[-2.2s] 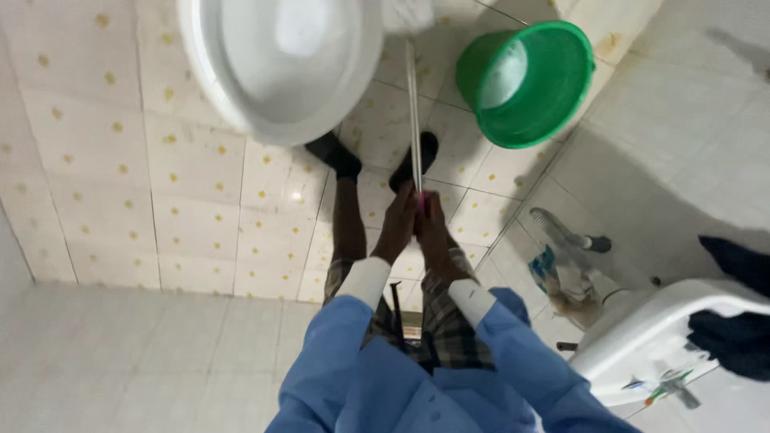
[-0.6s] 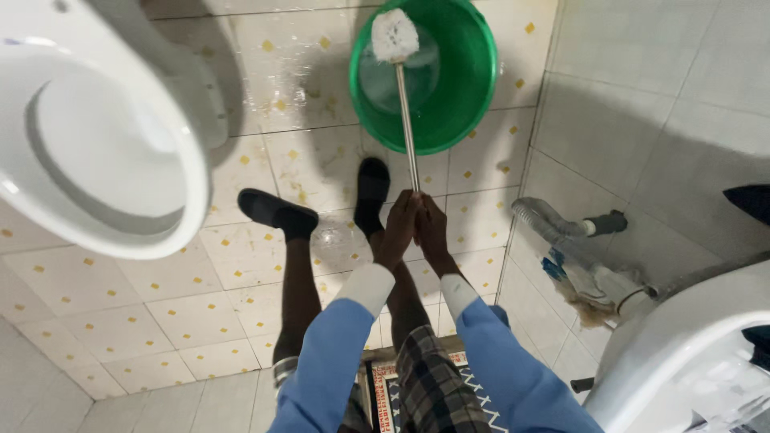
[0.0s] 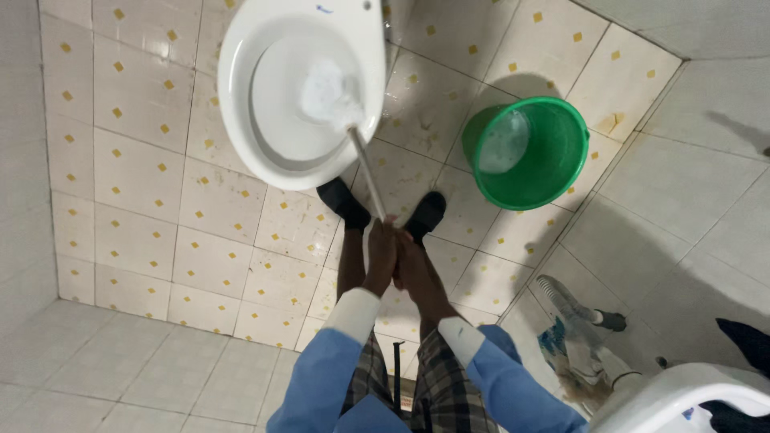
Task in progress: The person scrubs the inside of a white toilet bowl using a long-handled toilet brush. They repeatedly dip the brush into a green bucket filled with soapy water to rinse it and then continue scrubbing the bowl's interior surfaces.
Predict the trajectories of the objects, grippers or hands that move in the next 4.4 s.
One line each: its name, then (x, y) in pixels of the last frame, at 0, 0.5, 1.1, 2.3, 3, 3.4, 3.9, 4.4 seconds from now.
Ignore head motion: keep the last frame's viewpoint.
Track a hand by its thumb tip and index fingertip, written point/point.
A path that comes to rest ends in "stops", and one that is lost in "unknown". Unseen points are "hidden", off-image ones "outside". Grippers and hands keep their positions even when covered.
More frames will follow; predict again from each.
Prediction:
long-handled toilet brush with white bristles: (363, 162) (328, 200) (339, 186) (416, 91) (320, 105) (339, 56) (363, 64) (340, 56)
left hand: (389, 217)/(397, 221) (343, 222)/(348, 232) (337, 211)/(337, 196) (383, 170)/(385, 157) (329, 169)/(336, 185) (353, 136)/(351, 138) (351, 131)/(351, 143) (342, 124)/(344, 138)
right hand: (401, 234)/(384, 243) (346, 237)/(344, 255) (339, 227)/(329, 240) (378, 171)/(362, 174) (336, 188)/(319, 194) (345, 143)/(328, 147) (349, 149)/(332, 148) (347, 151)/(331, 150)

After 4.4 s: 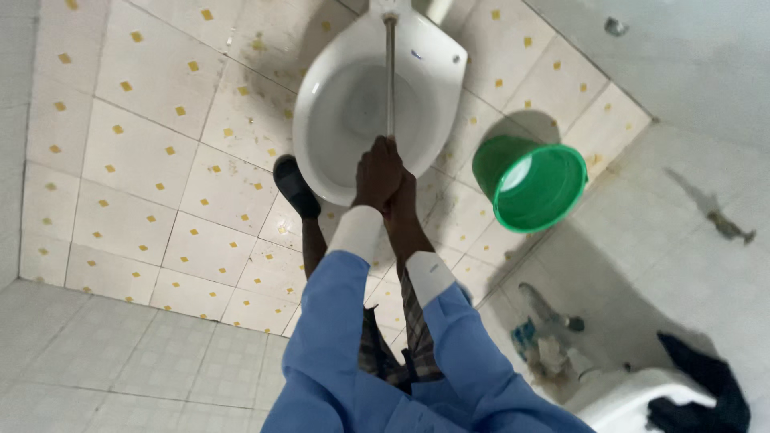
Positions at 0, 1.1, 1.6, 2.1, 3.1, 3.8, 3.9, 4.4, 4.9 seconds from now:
long-handled toilet brush with white bristles: (390, 78) (439, 111) (459, 92) (396, 107) (373, 200) (332, 214) (304, 192) (334, 209) (329, 205)
left hand: (393, 144)/(391, 155) (413, 160)/(402, 169) (436, 152)/(425, 158) (395, 174)/(388, 170) (380, 256)/(380, 258) (351, 255)/(355, 255) (332, 232)/(341, 231) (355, 252)/(358, 252) (352, 254)/(350, 246)
right hand: (396, 168)/(380, 167) (387, 188)/(376, 188) (411, 190)/(423, 175) (394, 189)/(380, 204) (387, 270)/(372, 279) (363, 274)/(361, 275) (350, 250)/(347, 254) (365, 271)/(355, 273) (353, 265)/(341, 271)

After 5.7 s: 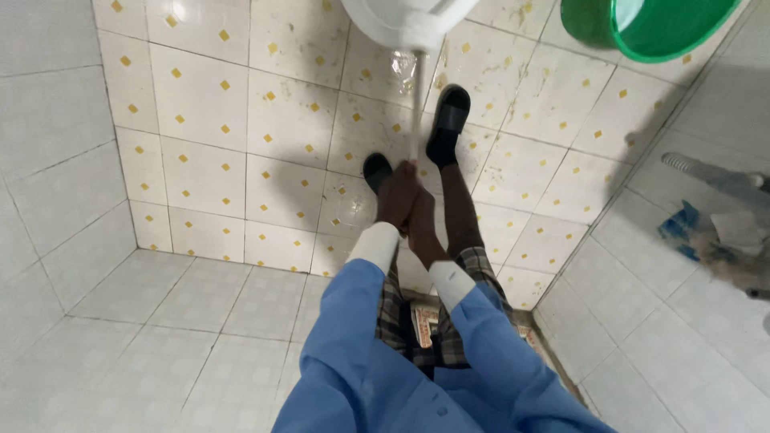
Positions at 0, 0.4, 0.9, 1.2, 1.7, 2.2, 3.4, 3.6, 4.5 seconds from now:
long-handled toilet brush with white bristles: (416, 106) (457, 103) (456, 109) (444, 122) (429, 129) (429, 135) (462, 111) (475, 62) (451, 40)
left hand: (414, 163)/(411, 167) (452, 161)/(448, 161) (464, 165)/(460, 172) (460, 169)/(457, 178) (450, 175)/(451, 182) (456, 176)/(444, 171) (491, 157)/(490, 166) (493, 118)/(488, 126) (479, 104)/(479, 111)
right hand: (415, 185)/(399, 196) (454, 179)/(439, 185) (472, 182)/(458, 198) (474, 188)/(462, 203) (474, 187)/(465, 205) (486, 176)/(475, 195) (507, 171)/(500, 187) (507, 126)/(501, 138) (487, 124)/(485, 126)

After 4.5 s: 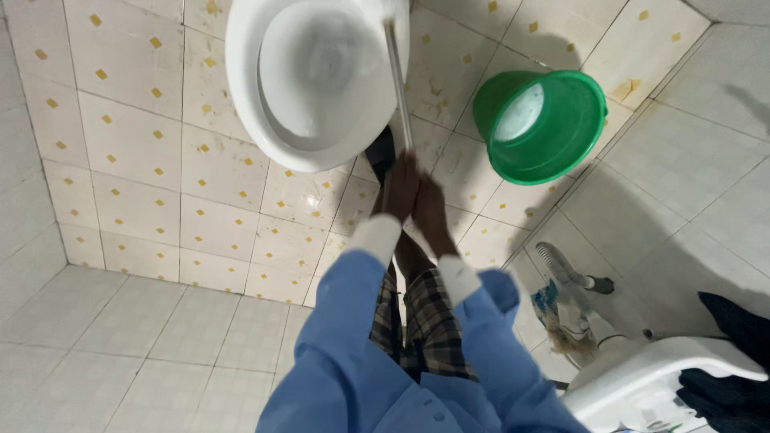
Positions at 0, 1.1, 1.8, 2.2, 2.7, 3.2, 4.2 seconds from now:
long-handled toilet brush with white bristles: (398, 84) (363, 57) (310, 20) (371, 39) (356, 38) (321, 17) outside
left hand: (409, 158)/(412, 161) (385, 116)/(394, 126) (366, 89)/(365, 83) (401, 105)/(406, 110) (393, 97)/(402, 106) (361, 79)/(364, 80) (324, 32)/(343, 51)
right hand: (409, 180)/(410, 180) (401, 161)/(398, 150) (369, 99)/(362, 111) (405, 133)/(407, 134) (398, 119)/(388, 132) (366, 103)/(364, 118) (349, 70)/(347, 84)

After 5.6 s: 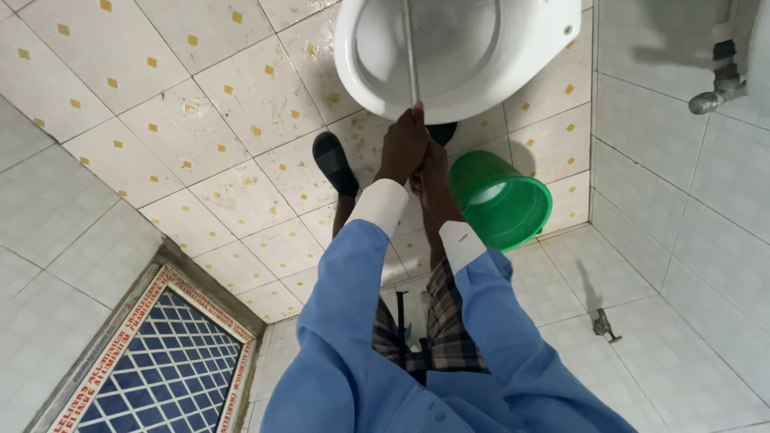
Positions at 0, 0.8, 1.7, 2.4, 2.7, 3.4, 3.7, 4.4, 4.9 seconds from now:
long-handled toilet brush with white bristles: (410, 48) (443, 44) (408, 103) (403, 127) (398, 168) (407, 159) (443, 105) (486, 110) (469, 97)
left hand: (420, 106)/(422, 123) (433, 107)/(429, 124) (409, 174)/(405, 157) (413, 196)/(411, 202) (411, 224)/(412, 223) (415, 216)/(413, 210) (442, 171)/(439, 172) (477, 160)/(467, 169) (462, 150)/(453, 160)
right hand: (426, 135)/(411, 151) (433, 135)/(421, 143) (408, 190)/(393, 196) (400, 229)/(401, 225) (414, 238)/(409, 227) (413, 245)/(412, 238) (438, 203)/(435, 197) (457, 190)/(446, 196) (458, 178)/(442, 181)

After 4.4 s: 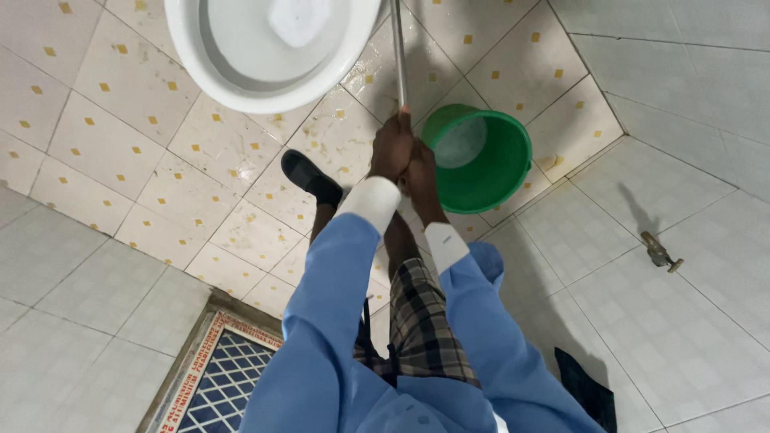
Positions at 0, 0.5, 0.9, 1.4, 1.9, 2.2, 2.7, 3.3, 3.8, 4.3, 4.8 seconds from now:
long-handled toilet brush with white bristles: (399, 58) (375, 50) (395, 121) (412, 119) (399, 115) (380, 113) (367, 98) (339, 81) (333, 58) (325, 31) (323, 15)
left hand: (402, 110)/(406, 124) (385, 106)/(390, 120) (400, 176)/(402, 181) (411, 177)/(412, 184) (397, 183)/(394, 175) (384, 176)/(384, 177) (370, 159)/(370, 166) (345, 144)/(346, 151) (338, 127)/(347, 141) (326, 105)/(333, 117) (322, 92)/(324, 104)
right hand: (405, 149)/(398, 159) (396, 136)/(385, 144) (398, 208)/(399, 206) (411, 198)/(399, 203) (394, 201)/(384, 202) (377, 197)/(367, 207) (363, 185)/(352, 190) (338, 171)/(329, 171) (338, 153)/(326, 160) (330, 135)/(317, 140) (326, 118)/(312, 120)

